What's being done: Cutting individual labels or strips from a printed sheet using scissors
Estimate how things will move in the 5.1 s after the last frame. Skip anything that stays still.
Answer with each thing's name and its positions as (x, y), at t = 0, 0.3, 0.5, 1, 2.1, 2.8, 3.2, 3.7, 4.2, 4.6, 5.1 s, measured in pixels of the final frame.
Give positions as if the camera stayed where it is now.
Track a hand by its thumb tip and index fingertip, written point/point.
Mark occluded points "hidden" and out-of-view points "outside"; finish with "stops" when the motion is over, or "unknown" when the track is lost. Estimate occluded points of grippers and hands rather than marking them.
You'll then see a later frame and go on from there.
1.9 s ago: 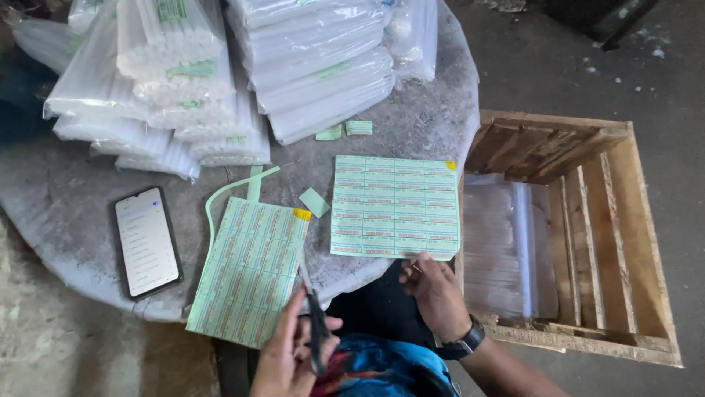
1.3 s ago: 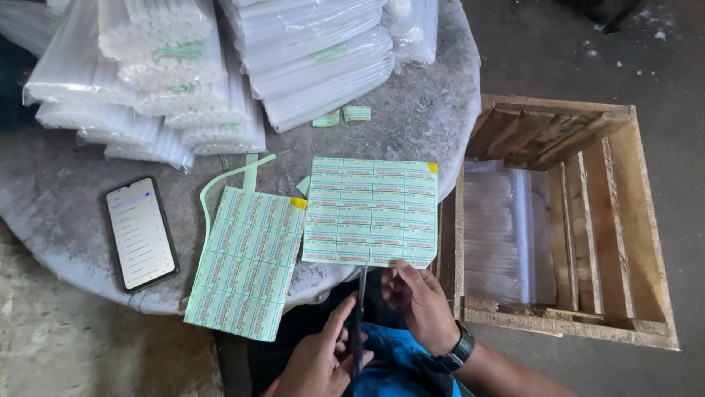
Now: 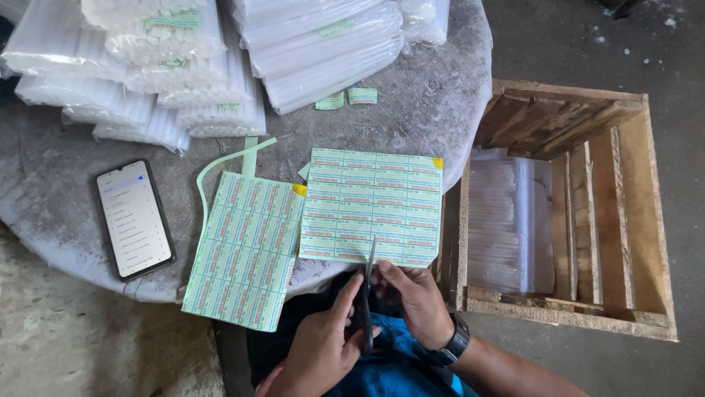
black-handled scissors: (367, 298) (366, 296) (366, 295) (365, 294) (364, 291) (363, 286) (359, 297) (359, 288) (361, 282) (361, 281) (366, 274)
green printed label sheet: (372, 207) (371, 208) (370, 209) (370, 212) (367, 223) (366, 223) (367, 230) (368, 222) (365, 220) (369, 222) (379, 220)
left hand: (378, 333)/(357, 272) (377, 333)/(357, 273) (375, 333)/(357, 273) (374, 332)/(357, 273) (373, 322)/(359, 263) (370, 317)/(361, 263) (358, 323)/(358, 269) (364, 311)/(353, 274) (366, 312)/(351, 273) (369, 309)/(357, 275) (374, 307)/(364, 261)
right hand: (384, 262)/(375, 283) (382, 262)/(373, 281) (382, 262)/(372, 283) (380, 266)/(370, 286) (375, 276)/(363, 294) (376, 280)/(361, 297) (387, 330)/(376, 331) (380, 182)/(385, 165) (373, 178)/(366, 178) (374, 179)/(368, 178) (378, 173)/(371, 170)

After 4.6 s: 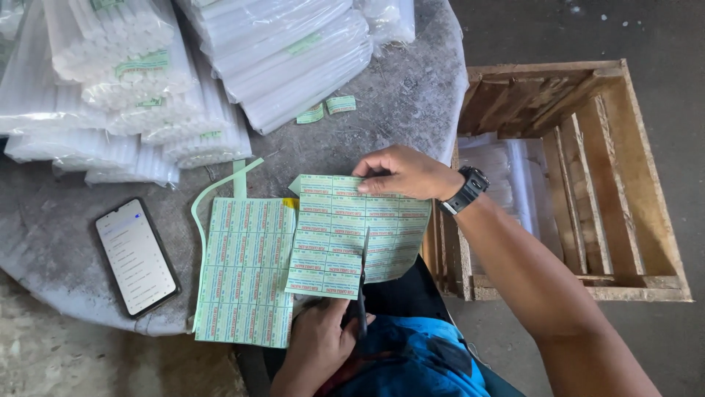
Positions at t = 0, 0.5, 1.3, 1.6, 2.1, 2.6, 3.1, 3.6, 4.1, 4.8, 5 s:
black-handled scissors: (361, 291) (365, 284) (366, 282) (367, 280) (368, 275) (368, 269) (368, 265) (369, 262) (366, 261) (365, 255) (366, 255)
left hand: (373, 318)/(357, 286) (377, 316)/(362, 272) (378, 313)/(365, 275) (377, 312)/(365, 276) (381, 308)/(365, 262) (381, 304)/(366, 256) (382, 303)/(367, 252) (383, 304)/(367, 250) (382, 301)/(363, 249) stops
right hand: (358, 190)/(353, 190) (362, 184)/(355, 182) (363, 184)/(356, 182) (362, 186)/(356, 184) (363, 187)/(355, 185) (362, 192)/(356, 188) (364, 194)/(354, 191) (365, 195)/(352, 194) (375, 204)/(350, 182) (376, 209)/(348, 187) (378, 210)/(349, 186)

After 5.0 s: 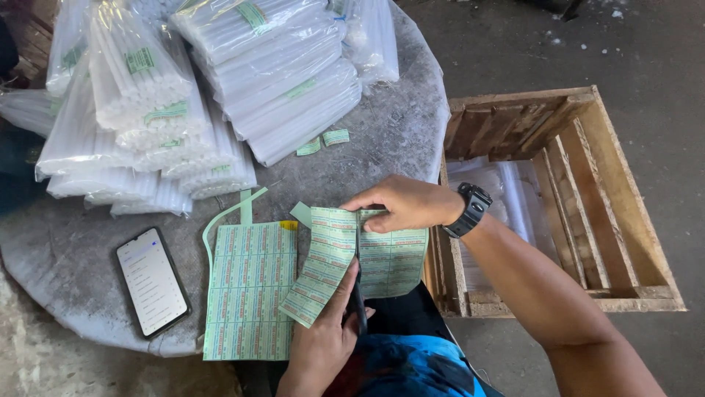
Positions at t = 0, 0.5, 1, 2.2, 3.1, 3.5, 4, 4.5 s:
black-handled scissors: (358, 270) (357, 273) (354, 270) (360, 345) (289, 333) (326, 337) (343, 288) (332, 268)
green printed label sheet: (360, 257) (363, 257) (381, 258) (366, 176) (379, 170) (379, 174) (407, 187) (438, 186)
green label half-sheet: hidden hidden hidden (315, 277) (297, 192) (326, 178) stops
left hand: (374, 312)/(355, 264) (373, 311)/(354, 263) (365, 308)/(350, 262) (357, 390)/(362, 328) (276, 318)/(321, 358) (317, 319)/(349, 356) (345, 311)/(336, 269) (318, 280)/(319, 245)
right hand: (367, 229)/(341, 209) (366, 232)/(340, 212) (367, 235)/(341, 208) (386, 167)/(385, 148) (310, 195)/(309, 181) (388, 163)/(410, 132) (427, 185)/(438, 158) (474, 177)/(460, 160)

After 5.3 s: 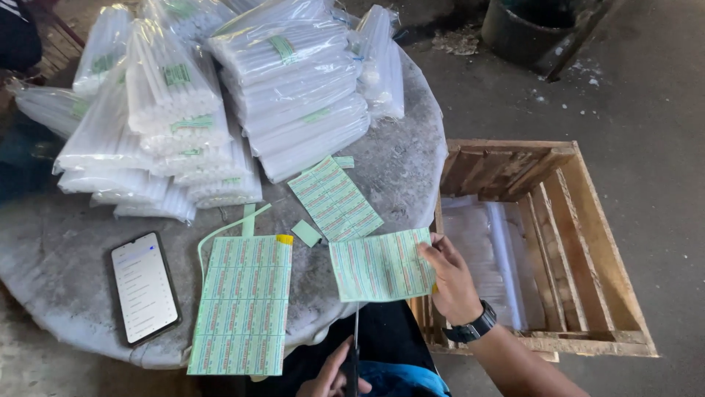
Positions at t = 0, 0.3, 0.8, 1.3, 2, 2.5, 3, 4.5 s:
green printed label sheet: (382, 266) (387, 255) (379, 272) (371, 284) (387, 264) (387, 261) (378, 258) (371, 265)
left hand: (362, 391)/(349, 335) (358, 384)/(341, 322) outside/(341, 334) (348, 384)/(337, 332) (355, 388)/(343, 333) outside/(345, 334) outside/(349, 344) (353, 386)/(330, 326)
right hand: (422, 247)/(420, 245) (433, 246)/(423, 244) (420, 285)/(408, 269) (387, 318)/(377, 323) (423, 297)/(419, 263) (388, 287)/(384, 309) (396, 283)/(386, 308) (435, 268)/(404, 296)

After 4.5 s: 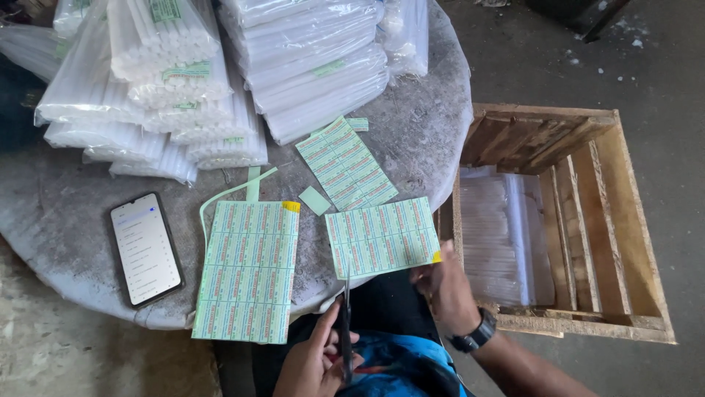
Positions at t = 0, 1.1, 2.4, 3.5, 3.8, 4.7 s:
black-handled scissors: (346, 325) (358, 355) (358, 329) (358, 325) (360, 322) (359, 315)
green printed label sheet: (382, 237) (376, 231) (365, 243) (362, 247) stops
left hand: (359, 358)/(336, 296) (361, 377)/(353, 340) (367, 367)/(350, 307) (366, 363)/(350, 301) (363, 359)/(351, 301) (369, 351)/(350, 294)
right hand: (452, 243)/(416, 270) (397, 270)/(386, 261) (372, 288)/(364, 273) (369, 292)/(365, 279) (370, 291)/(365, 279) (366, 301)/(361, 288)

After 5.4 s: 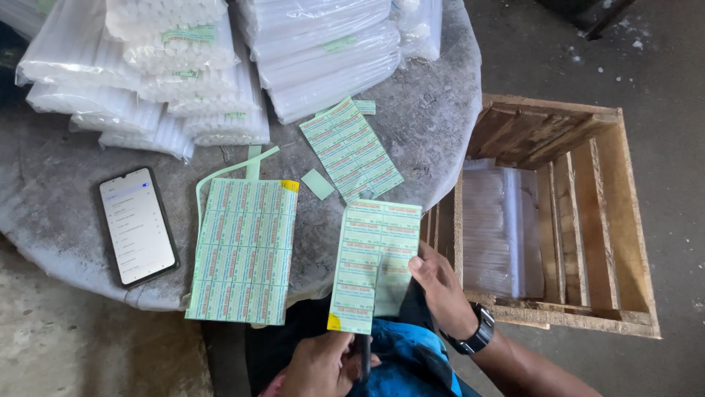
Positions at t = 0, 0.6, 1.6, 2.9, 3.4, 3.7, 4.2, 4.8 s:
black-handled scissors: (366, 344) (372, 314) (356, 280) (359, 239) (354, 224) (345, 226) (348, 251) (263, 305)
green printed label sheet: (374, 264) (379, 261) (357, 220) (349, 226) (346, 228) (360, 216) (393, 193) (354, 228)
left hand: (364, 355)/(365, 324) (375, 350)/(369, 328) (361, 299)/(356, 285) (360, 286)/(355, 274) (347, 276)/(360, 270) (348, 259)/(349, 235) (342, 272)/(348, 230) (283, 343)/(249, 280)
right hand: (412, 262)/(388, 230) (398, 255)/(378, 230) (370, 209)/(349, 191) (361, 198)/(344, 178) (359, 201)/(342, 178) (354, 196)/(341, 167) (388, 171)/(379, 159) (336, 188)/(340, 184)

